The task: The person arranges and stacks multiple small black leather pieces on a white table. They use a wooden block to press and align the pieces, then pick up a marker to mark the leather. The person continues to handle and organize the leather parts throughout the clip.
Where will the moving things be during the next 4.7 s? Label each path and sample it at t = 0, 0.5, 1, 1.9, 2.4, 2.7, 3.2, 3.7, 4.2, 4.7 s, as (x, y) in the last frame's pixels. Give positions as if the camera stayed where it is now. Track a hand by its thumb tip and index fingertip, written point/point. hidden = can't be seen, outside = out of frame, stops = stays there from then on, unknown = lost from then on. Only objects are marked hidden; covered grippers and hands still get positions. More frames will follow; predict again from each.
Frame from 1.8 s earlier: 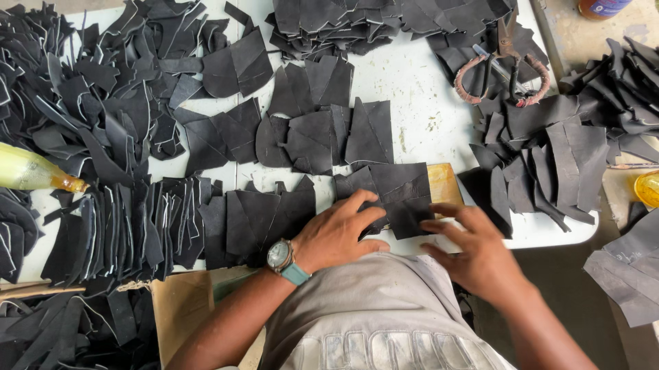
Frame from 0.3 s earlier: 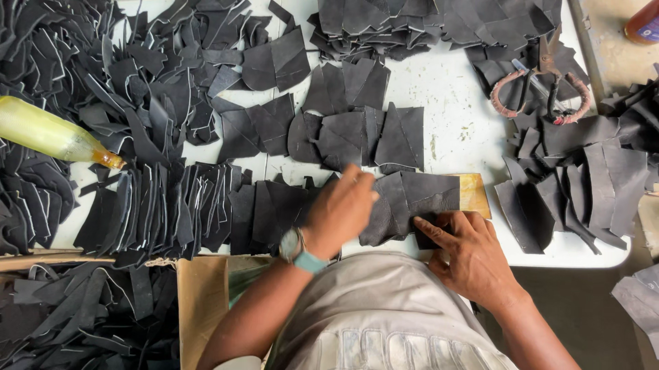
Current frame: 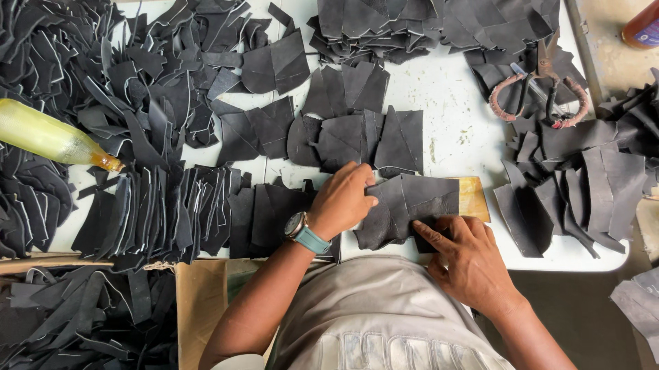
pointed black leather piece: (523, 218) (523, 218) (523, 218) (523, 218) (536, 208) (520, 214) (516, 216) (517, 214) (503, 203) (499, 187)
left hand: (376, 200)/(369, 183) (374, 182)/(368, 169) (370, 179)/(368, 165) (440, 227)/(443, 196) (453, 249)/(450, 187) (458, 255)/(456, 193) (458, 253)/(454, 188) (462, 242)/(448, 189) (463, 231)/(466, 180) (463, 231)/(476, 184)
right hand: (432, 264)/(414, 221) (433, 261)/(413, 220) (432, 262)/(414, 220) (527, 233)/(532, 215) (545, 222)/(547, 187) (524, 228)/(525, 196) (523, 234)/(520, 198) (511, 224)/(520, 195) (499, 213)/(506, 187) (520, 194)/(516, 175)

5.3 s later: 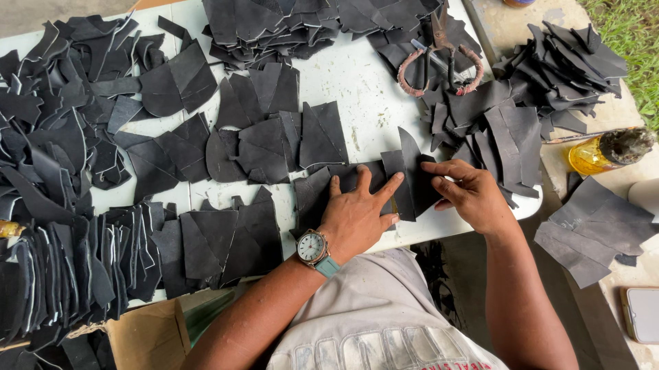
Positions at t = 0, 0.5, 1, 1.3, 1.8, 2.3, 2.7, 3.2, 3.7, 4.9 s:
black leather patchwork panel: (342, 193) (342, 193) (341, 194) (343, 194) (341, 192) (343, 192) (341, 190) (342, 190) (343, 190) (358, 205)
pointed black leather piece: (411, 180) (414, 181) (410, 180) (410, 176) (409, 178) (411, 179) (405, 175) (412, 179) (401, 171) (412, 183)
left hand: (396, 220)/(398, 172) (396, 219)/(397, 174) (396, 219)/(394, 172) (396, 219)/(394, 169) (395, 221)/(394, 171) (396, 220)/(394, 172) (400, 215)/(391, 176) (401, 214)/(391, 173) (397, 215)/(388, 175) (375, 194)/(367, 162)
right hand: (434, 179)/(424, 167) (438, 183)/(428, 170) (434, 183)/(425, 170) (434, 176)/(426, 163) (432, 186)/(424, 170) (431, 188)/(424, 172) (413, 175)/(407, 171) (428, 197)/(425, 163) (395, 181)/(397, 160) (414, 198)/(431, 146)

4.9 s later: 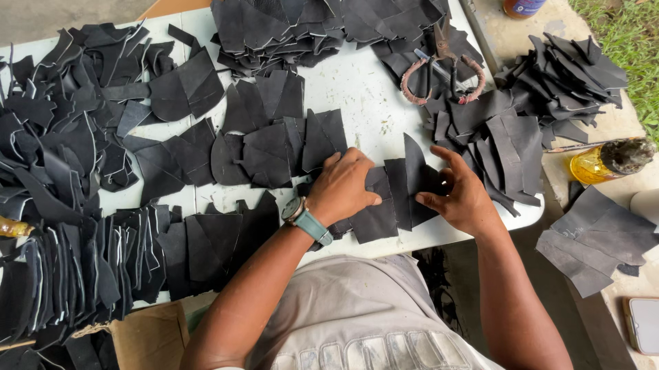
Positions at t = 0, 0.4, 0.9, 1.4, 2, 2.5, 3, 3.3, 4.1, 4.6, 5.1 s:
black leather patchwork panel: (360, 209) (360, 218) (357, 223) (357, 233) (354, 236) (353, 235) (353, 237) (353, 238) (353, 236) (356, 210) (410, 157)
pointed black leather piece: (414, 187) (424, 204) (420, 211) (423, 219) (420, 222) (415, 219) (415, 221) (415, 221) (414, 220) (416, 197) (452, 168)
left hand: (378, 198)/(369, 166) (385, 191)/(378, 178) (386, 191)/(386, 186) (390, 217)/(401, 199) (382, 213)/(389, 192) (385, 212)/(393, 178) (387, 199)/(387, 169) (387, 199)/(388, 170) (387, 197)/(384, 171) (387, 148)/(381, 123) (371, 174)/(392, 133)
right hand: (416, 202)/(433, 151) (420, 198)/(426, 158) (407, 196)/(416, 190) (410, 211)/(424, 198) (411, 208)/(420, 193) (402, 210)/(410, 187) (403, 202)/(407, 193) (402, 202)/(407, 194) (402, 202)/(409, 192) (400, 188)/(406, 165) (441, 151)/(444, 136)

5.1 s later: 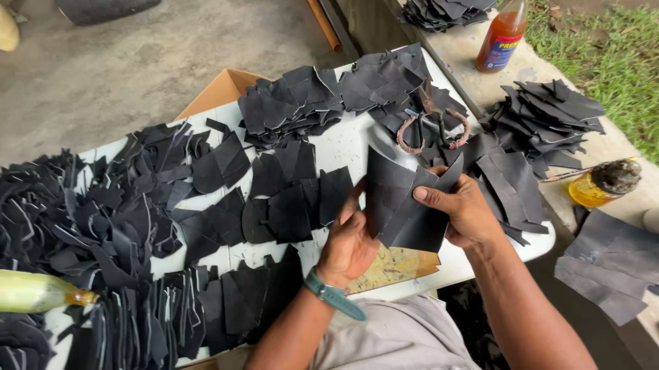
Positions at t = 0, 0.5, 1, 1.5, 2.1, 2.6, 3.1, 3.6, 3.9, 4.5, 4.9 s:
black leather patchwork panel: (391, 200) (356, 191) (370, 174) (372, 169) (370, 177) (365, 176) (354, 177) (365, 178) (358, 188) (338, 205) (342, 212)
pointed black leather piece: (432, 206) (414, 196) (426, 196) (424, 186) (431, 183) (428, 180) (429, 181) (426, 178) (427, 176) (386, 184) (392, 188)
left hand: (354, 220)/(373, 183) (361, 207)/(352, 196) (389, 201)/(375, 179) (389, 194)/(374, 175) (387, 211)/(374, 190) (385, 210)/(370, 200) (380, 210)/(372, 199) (383, 213)/(375, 203) (389, 236)/(379, 228) (381, 212)/(367, 181) (382, 223)/(367, 186)
right hand: (418, 191)/(420, 179) (429, 198)/(420, 166) (410, 201)/(426, 162) (404, 196)/(424, 157) (405, 211)/(406, 190) (396, 216)/(403, 189) (398, 213)/(402, 190) (394, 215)/(403, 186) (408, 202)/(411, 186) (393, 232)/(380, 206) (391, 227)/(382, 200)

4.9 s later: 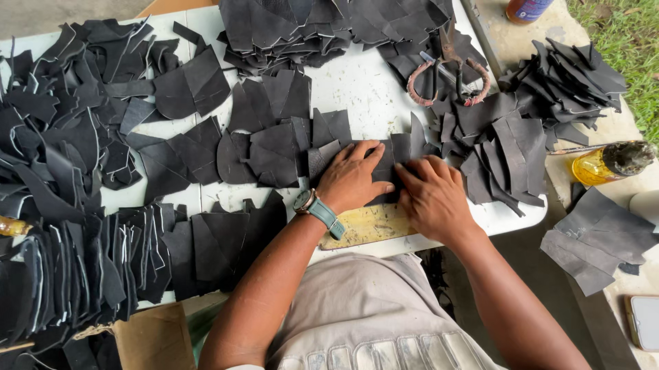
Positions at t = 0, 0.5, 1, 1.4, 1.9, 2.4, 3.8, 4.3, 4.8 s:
black leather patchwork panel: (348, 170) (350, 168) (350, 165) (350, 158) (355, 161) (356, 162) (342, 141) (345, 167) (340, 165)
pointed black leather piece: (410, 150) (412, 147) (413, 144) (414, 132) (419, 147) (418, 149) (393, 116) (405, 152) (400, 153)
scissors with wrapped handles: (448, 70) (448, 70) (448, 70) (448, 70) (448, 70) (448, 70) (448, 70) (443, 65) (474, 69)
left hand: (390, 187)/(379, 143) (391, 188)/(380, 143) (392, 186)/(381, 140) (394, 183)/(382, 139) (394, 188)/(388, 142) (396, 199)/(390, 146) (381, 127)/(376, 129) (412, 188)/(393, 182) (402, 196)/(394, 174)
right hand: (402, 193)/(397, 162) (396, 186)/(391, 157) (393, 177)/(392, 149) (393, 166)/(393, 136) (407, 199)/(400, 170) (412, 215)/(407, 183) (498, 92)/(503, 111) (431, 102)/(460, 52) (483, 79)/(481, 50)

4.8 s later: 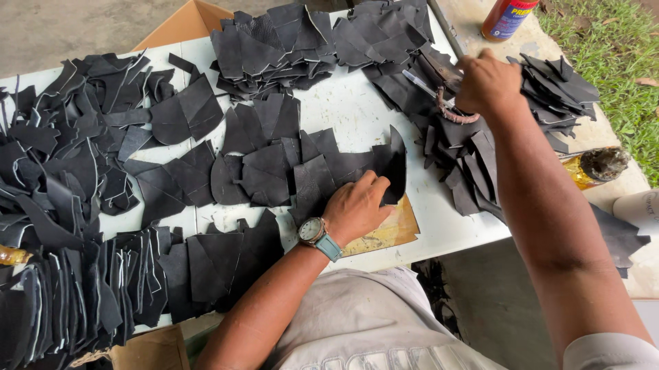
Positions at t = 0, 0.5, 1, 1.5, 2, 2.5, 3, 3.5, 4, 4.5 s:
black leather patchwork panel: (332, 180) (348, 183) (338, 185) (320, 187) (370, 229) stops
pointed black leather piece: (389, 166) (397, 170) (396, 172) (377, 165) (435, 222) (432, 218) (433, 220) (435, 214) stops
yellow rectangular template block: (375, 228) (375, 228) (375, 228) (364, 234) (538, 114) (395, 224) (390, 226) stops
white marker pen: (418, 83) (422, 53) (416, 187) (416, 212) (432, 207) (448, 204) (445, 204) (463, 194) (473, 201) (453, 207)
left hand: (392, 208)/(383, 187) (347, 195)/(323, 160) (314, 177)/(307, 165) (290, 183)/(282, 177) (347, 215)/(345, 202) (330, 203)/(339, 193) (331, 213)/(328, 186) (346, 248)/(345, 224) (347, 259)/(343, 223) (334, 265)/(341, 239)
right hand: (464, 95)/(461, 68) (429, 68)/(428, 60) (407, 223)/(427, 177) (406, 239)/(418, 210) (585, 177)/(583, 153) (440, 219)/(449, 198) (429, 221)/(445, 200) (433, 223)/(455, 207) (437, 227)/(456, 213) (437, 225)/(447, 208)

